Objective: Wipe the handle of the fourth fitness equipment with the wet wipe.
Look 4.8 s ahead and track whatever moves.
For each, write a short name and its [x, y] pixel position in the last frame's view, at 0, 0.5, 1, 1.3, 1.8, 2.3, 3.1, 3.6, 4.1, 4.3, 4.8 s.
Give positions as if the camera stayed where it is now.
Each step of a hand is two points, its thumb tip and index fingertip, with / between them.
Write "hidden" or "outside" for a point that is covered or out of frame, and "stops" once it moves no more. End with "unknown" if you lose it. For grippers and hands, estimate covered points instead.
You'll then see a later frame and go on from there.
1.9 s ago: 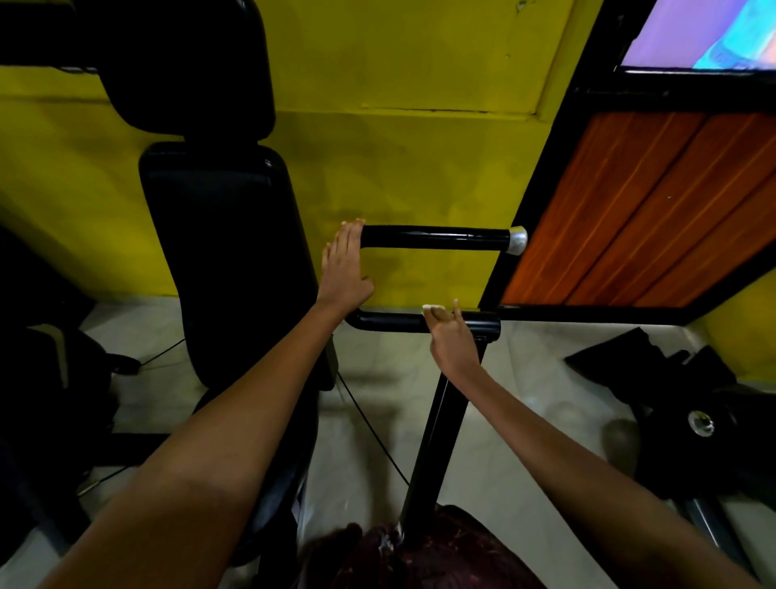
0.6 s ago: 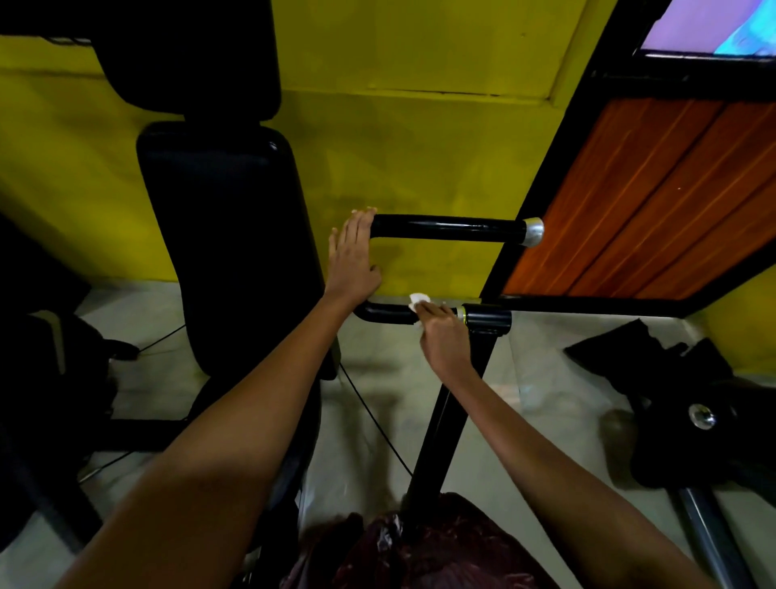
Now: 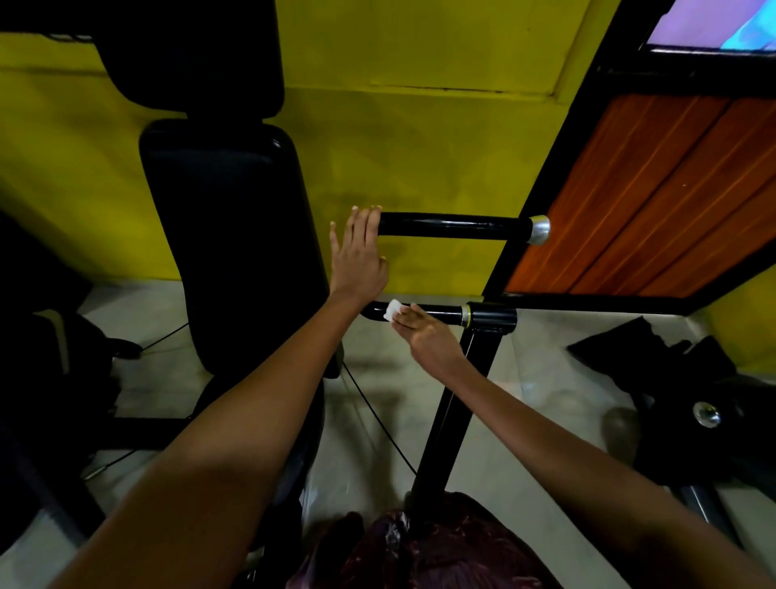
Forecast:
white wet wipe: [394, 311] [423, 309] [444, 302] [440, 303] [441, 321] [448, 336] [411, 332] [400, 332] [375, 330] [395, 331] [444, 330]
right hand: [414, 336]/[399, 332] [456, 335]/[439, 324] [453, 331]/[446, 306] [461, 322]/[443, 290] [454, 337]/[439, 315] [444, 341]/[447, 329] [420, 337]/[413, 328] [404, 336]/[405, 328] [384, 339]/[383, 325] [390, 336]/[387, 320] [440, 324]/[434, 321]

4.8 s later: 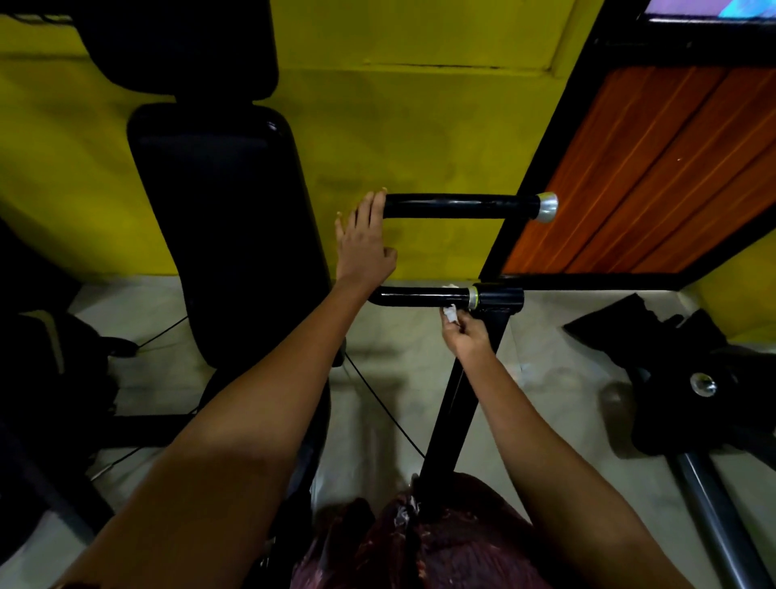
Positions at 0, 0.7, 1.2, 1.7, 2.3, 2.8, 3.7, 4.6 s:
white wet wipe: [451, 312] [462, 319] [459, 283] [454, 284] [410, 280] [388, 280] [368, 309] [457, 296]
right hand: [448, 306]/[441, 303] [464, 325]/[464, 314] [475, 304]/[457, 282] [474, 294]/[452, 283] [429, 314]/[405, 288] [400, 317]/[378, 290] [363, 319]/[359, 298] [464, 305]/[458, 295]

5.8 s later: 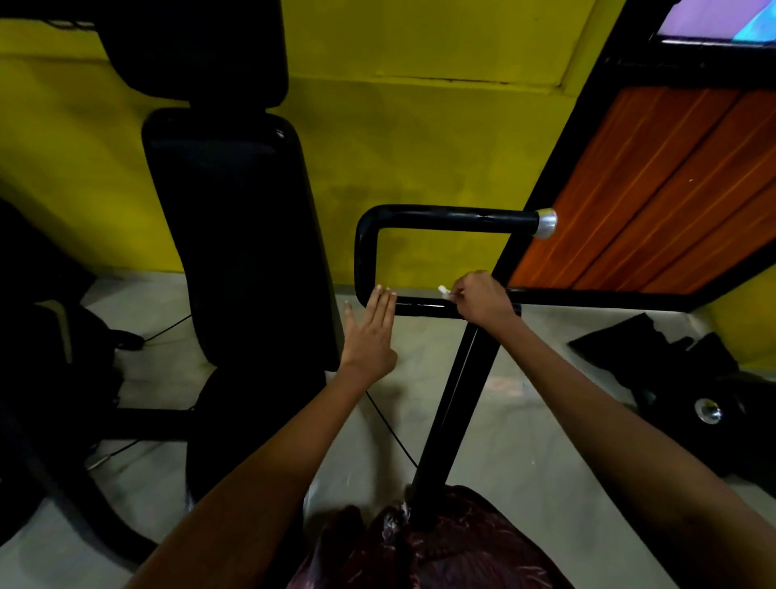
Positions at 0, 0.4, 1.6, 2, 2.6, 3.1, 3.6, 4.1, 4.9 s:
white wet wipe: [445, 293] [447, 297] [387, 263] [376, 252] [390, 205] [352, 229] [374, 201] [360, 206] [349, 236]
left hand: [393, 344]/[388, 288] [404, 347]/[393, 288] [408, 355]/[395, 295] [408, 353]/[393, 294] [409, 351]/[393, 292] [404, 359]/[393, 296] [392, 335]/[367, 279] [388, 343]/[361, 286] [402, 350]/[388, 290]
right hand: [453, 296]/[457, 299] [454, 296]/[450, 293] [382, 261]/[384, 254] [372, 252]/[379, 245] [399, 211]/[393, 198] [381, 234]/[361, 227] [390, 203]/[379, 199] [377, 207]/[368, 203] [374, 224]/[349, 221]

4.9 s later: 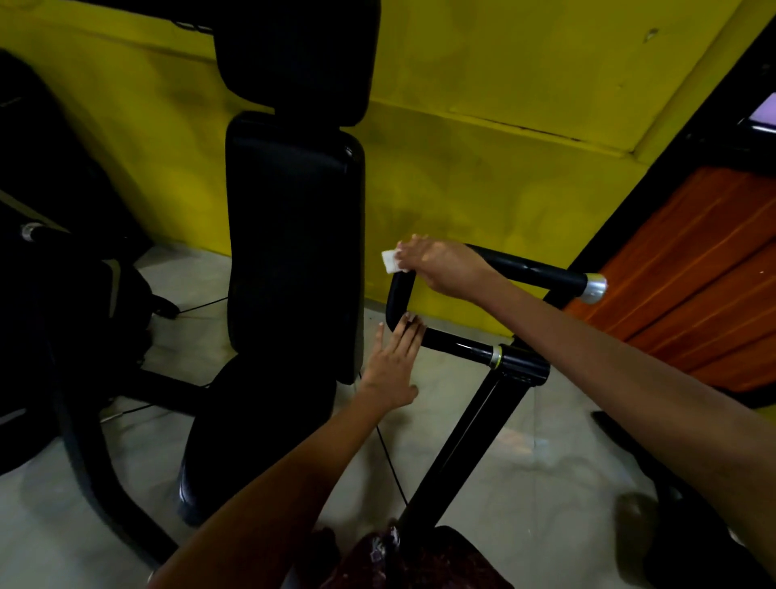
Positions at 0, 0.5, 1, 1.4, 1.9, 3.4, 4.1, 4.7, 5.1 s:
white wet wipe: [393, 260] [432, 239] [511, 252] [555, 264] [601, 276] [613, 295] [609, 280] [597, 297] [591, 308]
left hand: [419, 383]/[418, 319] [432, 385]/[435, 325] [440, 385]/[435, 324] [440, 380]/[435, 324] [447, 375]/[440, 329] [503, 306]/[515, 246] [509, 311]/[514, 247] stops
right hand: [420, 254]/[396, 246] [462, 253]/[441, 245] [529, 281]/[513, 266] [578, 300]/[565, 281] [598, 300]/[602, 284] [623, 285]/[600, 286] [610, 289]/[603, 281] [611, 277]/[597, 283] [593, 313]/[580, 304]

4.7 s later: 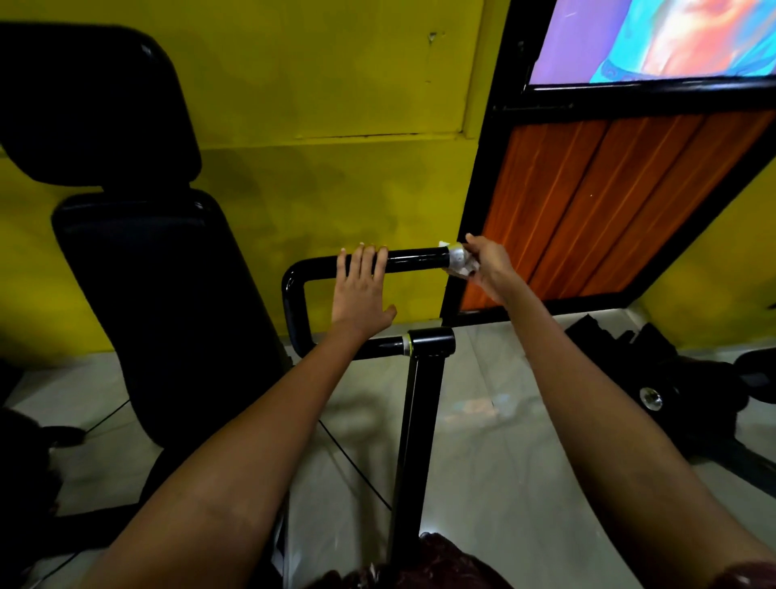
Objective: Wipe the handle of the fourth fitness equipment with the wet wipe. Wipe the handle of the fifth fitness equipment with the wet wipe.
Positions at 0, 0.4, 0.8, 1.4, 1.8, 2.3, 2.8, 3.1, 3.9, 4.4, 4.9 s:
white wet wipe: [462, 261] [461, 272] [474, 222] [453, 265] [450, 251] [421, 276] [288, 326] [193, 387] hidden hidden hidden
left hand: [397, 301]/[380, 241] [397, 301]/[380, 241] [394, 301]/[380, 242] [391, 302]/[381, 244] [389, 301]/[379, 242] [393, 276]/[386, 249] [287, 301]/[282, 299] [170, 348]/[187, 353] unknown
right hand: [466, 241]/[456, 250] [463, 276]/[453, 271] [485, 230]/[488, 216] [465, 290]/[453, 279] [457, 279]/[449, 266] [420, 281]/[418, 273] [290, 330]/[288, 322] [182, 379]/[185, 373] unknown

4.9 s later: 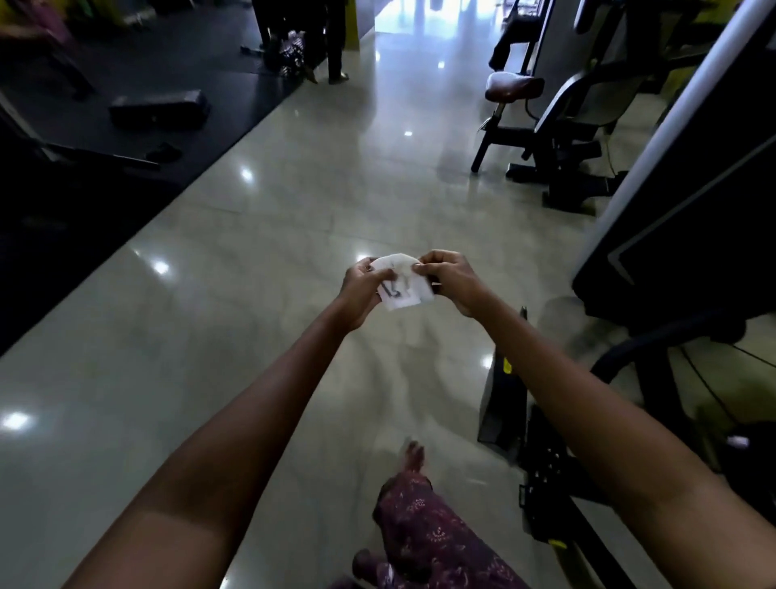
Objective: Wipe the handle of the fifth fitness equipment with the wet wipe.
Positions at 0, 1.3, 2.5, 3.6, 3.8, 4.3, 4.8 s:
white wet wipe: [401, 281] [578, 135] outside outside outside outside outside
left hand: [395, 272]/[395, 263] [569, 133]/[581, 125] outside outside outside outside outside
right hand: [414, 266]/[419, 265] [589, 140]/[593, 130] outside outside outside outside outside

